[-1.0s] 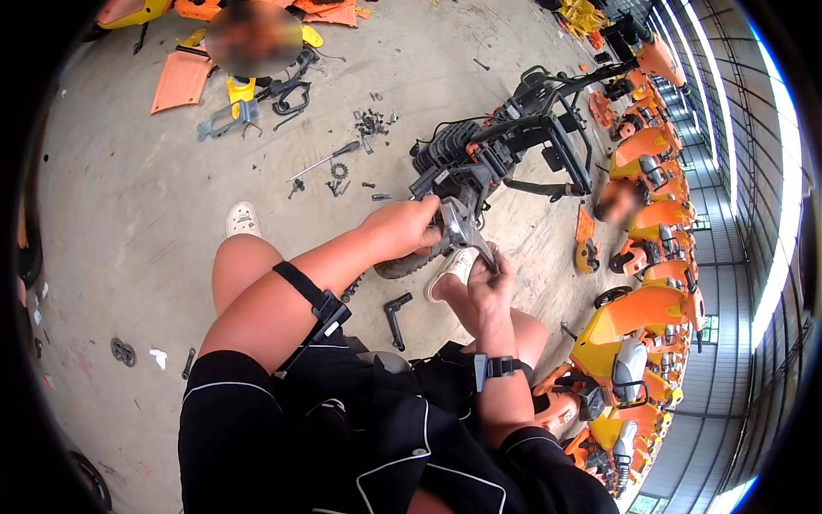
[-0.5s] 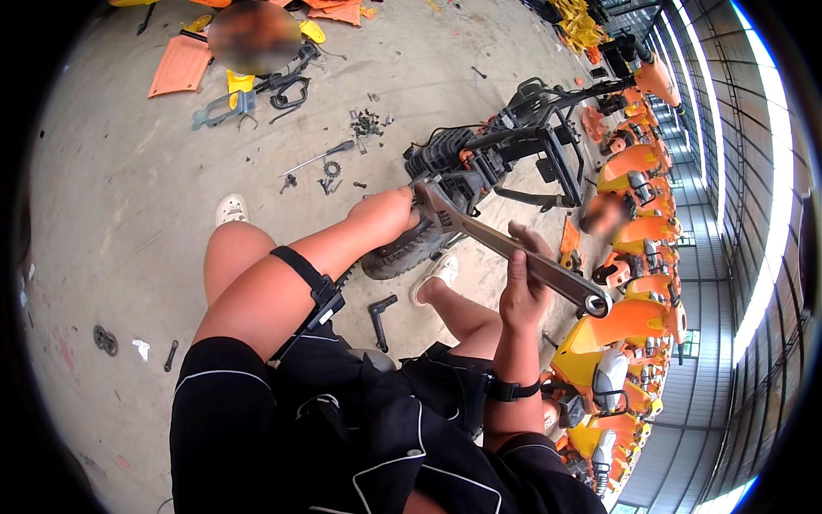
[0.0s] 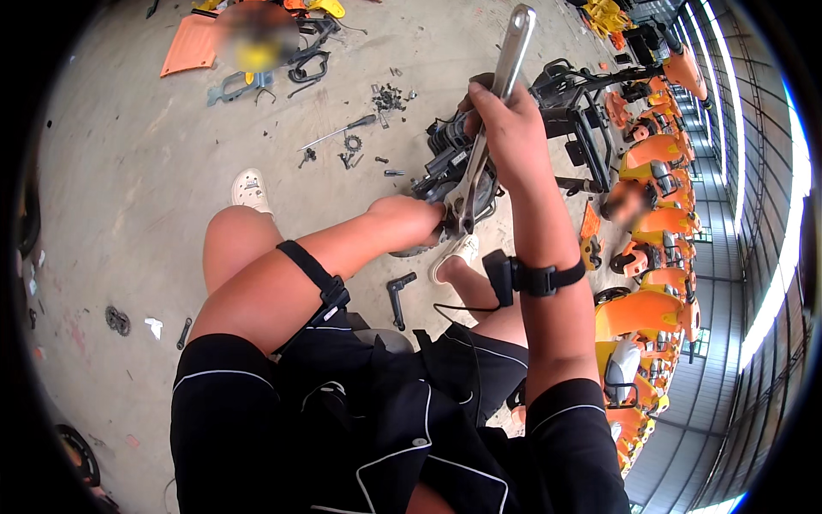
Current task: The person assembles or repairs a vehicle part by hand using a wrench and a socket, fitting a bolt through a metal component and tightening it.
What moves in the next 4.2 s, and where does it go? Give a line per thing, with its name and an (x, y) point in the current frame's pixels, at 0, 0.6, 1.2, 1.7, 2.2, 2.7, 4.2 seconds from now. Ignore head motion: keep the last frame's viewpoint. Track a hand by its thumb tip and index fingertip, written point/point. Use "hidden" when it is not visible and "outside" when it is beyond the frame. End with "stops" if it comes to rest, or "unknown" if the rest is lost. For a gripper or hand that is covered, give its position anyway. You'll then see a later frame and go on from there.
large silver adjustable wrench: (489, 126) (486, 207) (510, 224) (504, 239) (521, 245) (531, 260) (528, 227)
small dark metal socket with bolt: (441, 226) (446, 202) (442, 165) hidden hidden hidden (425, 191)
left hand: (433, 239)/(425, 223) (440, 227)/(439, 199) (449, 176)/(430, 169) (422, 201)/(411, 188) (411, 244)/(412, 231) (427, 241)/(427, 230) (424, 202)/(415, 192)
right hand: (476, 93)/(472, 89) (508, 196)/(503, 197) (540, 253)/(531, 242) (536, 250)/(533, 226) (566, 230)/(557, 210) (566, 247)/(562, 231) (551, 224)/(549, 201)

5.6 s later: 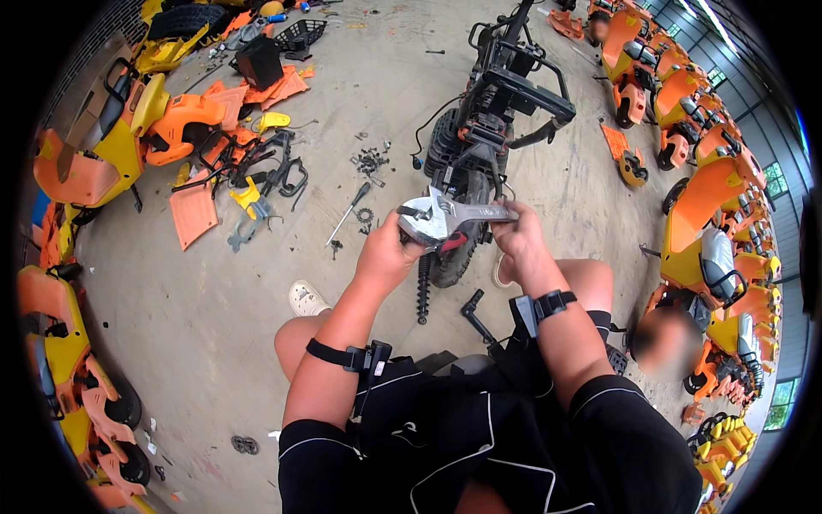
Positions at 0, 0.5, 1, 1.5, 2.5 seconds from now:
large silver adjustable wrench: (467, 215) (461, 208) (380, 196) (405, 173) (479, 189)
small dark metal socket with bolt: (406, 235) (377, 199) (424, 240) (444, 249) (444, 280)
left hand: (428, 241)/(414, 216) (391, 197)/(381, 195) (431, 250)/(421, 239) (445, 270)/(434, 258) (446, 288)/(433, 280)
right hand: (508, 198)/(504, 197) (503, 227)/(506, 211) (340, 195)/(335, 175) (367, 149)/(374, 154) (456, 206)/(449, 204)

